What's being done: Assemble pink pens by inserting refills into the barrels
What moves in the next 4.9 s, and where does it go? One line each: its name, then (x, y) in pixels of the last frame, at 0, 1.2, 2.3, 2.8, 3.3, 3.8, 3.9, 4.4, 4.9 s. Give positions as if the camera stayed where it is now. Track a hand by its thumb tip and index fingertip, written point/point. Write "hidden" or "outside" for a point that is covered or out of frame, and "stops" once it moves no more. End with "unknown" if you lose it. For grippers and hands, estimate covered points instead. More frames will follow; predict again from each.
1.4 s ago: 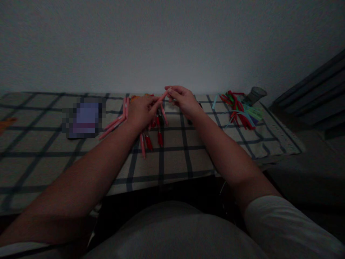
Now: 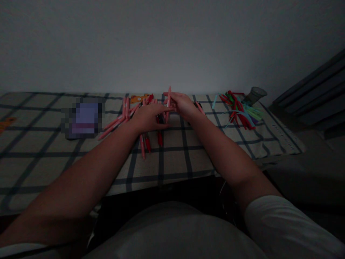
pink pen: (169, 104) (167, 107) (168, 106) (182, 101) (190, 108) (191, 112) stops
right hand: (165, 91)/(163, 95) (163, 94)/(159, 98) (164, 92)/(162, 97) (176, 90)/(178, 95) (185, 99)/(186, 97) (185, 102)/(186, 97) (185, 102)/(187, 95) (186, 103)/(187, 97) (187, 105)/(190, 102)

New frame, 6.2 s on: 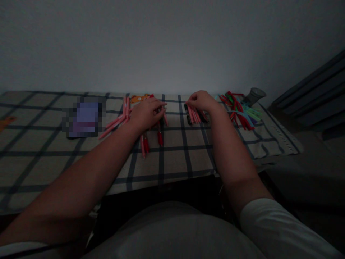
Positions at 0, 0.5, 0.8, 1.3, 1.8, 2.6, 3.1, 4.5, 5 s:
pink pen (main barrel): (164, 116) (164, 116) (164, 116) (165, 116) (171, 114) (167, 103) (166, 99) (162, 104) (162, 104)
left hand: (164, 110)/(166, 104) (158, 109)/(160, 107) (158, 109)/(160, 108) (159, 111)/(159, 111) (158, 111)/(160, 111) (161, 109)/(160, 108) (164, 110)/(162, 109) (164, 107)/(161, 104) (163, 106)/(160, 106)
right hand: (187, 103)/(188, 107) (169, 110)/(166, 109) (165, 114)/(159, 110) (165, 114)/(163, 115) (166, 117)/(170, 117) (162, 106)/(168, 104) (158, 105)/(169, 104) (165, 81)/(171, 99) (165, 82)/(173, 103)

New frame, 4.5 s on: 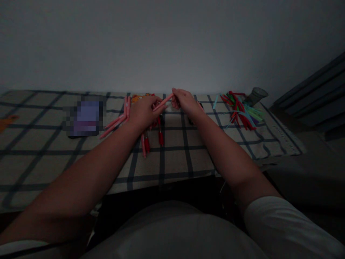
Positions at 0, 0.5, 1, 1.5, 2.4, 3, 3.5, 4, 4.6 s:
left hand: (165, 106)/(162, 103) (164, 105)/(161, 105) (164, 104)/(162, 103) (166, 105)/(165, 105) (167, 105)/(165, 106) (165, 104)/(164, 108) (165, 100)/(165, 110) (168, 110)/(164, 105) (167, 107)/(164, 108)
right hand: (166, 80)/(172, 99) (167, 81)/(174, 102) (165, 81)/(175, 101) (165, 82)/(176, 102) (164, 82)/(174, 98) (165, 85)/(172, 97) (163, 84)/(170, 95) (162, 87)/(167, 97) (162, 89)/(169, 99)

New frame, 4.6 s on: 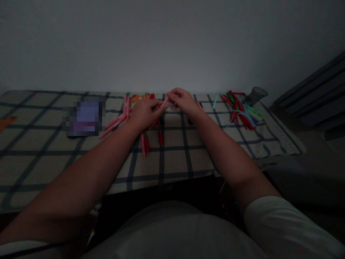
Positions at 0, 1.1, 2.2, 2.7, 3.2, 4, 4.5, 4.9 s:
left hand: (166, 107)/(164, 108) (165, 106)/(161, 113) stops
right hand: (161, 89)/(169, 98) (160, 89)/(168, 98) (160, 91)/(167, 98) (161, 90)/(165, 95) (162, 89)/(168, 100) (160, 89)/(168, 101) (167, 93)/(166, 97) (158, 92)/(166, 102)

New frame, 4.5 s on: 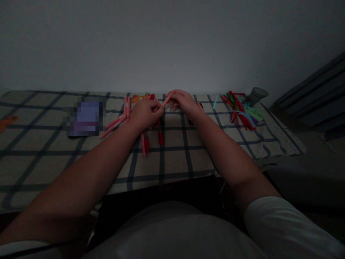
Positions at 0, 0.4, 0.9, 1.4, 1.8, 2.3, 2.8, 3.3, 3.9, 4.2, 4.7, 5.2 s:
pink pen tip section: (167, 99) (167, 101) (168, 99) (170, 97) (172, 94) (178, 91) (174, 103) (176, 106) stops
right hand: (167, 94)/(166, 97) (158, 93)/(167, 103) (162, 88)/(168, 100) (164, 85)/(172, 96) (169, 79)/(174, 93) (175, 76)/(179, 89) (170, 105)/(173, 106) (172, 106)/(174, 106) (173, 108)/(174, 105) (173, 99)/(172, 102) (162, 94)/(165, 101) (165, 94)/(166, 99)

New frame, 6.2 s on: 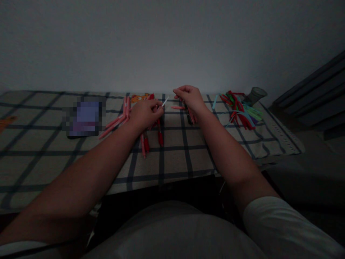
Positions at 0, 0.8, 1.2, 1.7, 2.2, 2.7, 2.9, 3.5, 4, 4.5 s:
white pen refill: (164, 103) (164, 103) (165, 103) (165, 103) (165, 103) (165, 103) (165, 102) (167, 99) (175, 93) (176, 116)
left hand: (161, 109)/(162, 108) (161, 109)/(162, 108) (161, 109)/(162, 108) (161, 109)/(162, 108) (161, 108)/(162, 108) (162, 108)/(163, 108) (162, 108)/(163, 108) (164, 107)/(164, 104) (163, 105)/(163, 101) (161, 101)/(162, 97)
right hand: (170, 87)/(173, 92) (173, 98)/(172, 103) (175, 108)/(174, 107) (177, 109)/(177, 111) (179, 111)/(178, 113) (171, 105)/(172, 107) (165, 99)/(165, 102) (170, 86)/(169, 93) (176, 78)/(177, 82) (167, 104)/(169, 108)

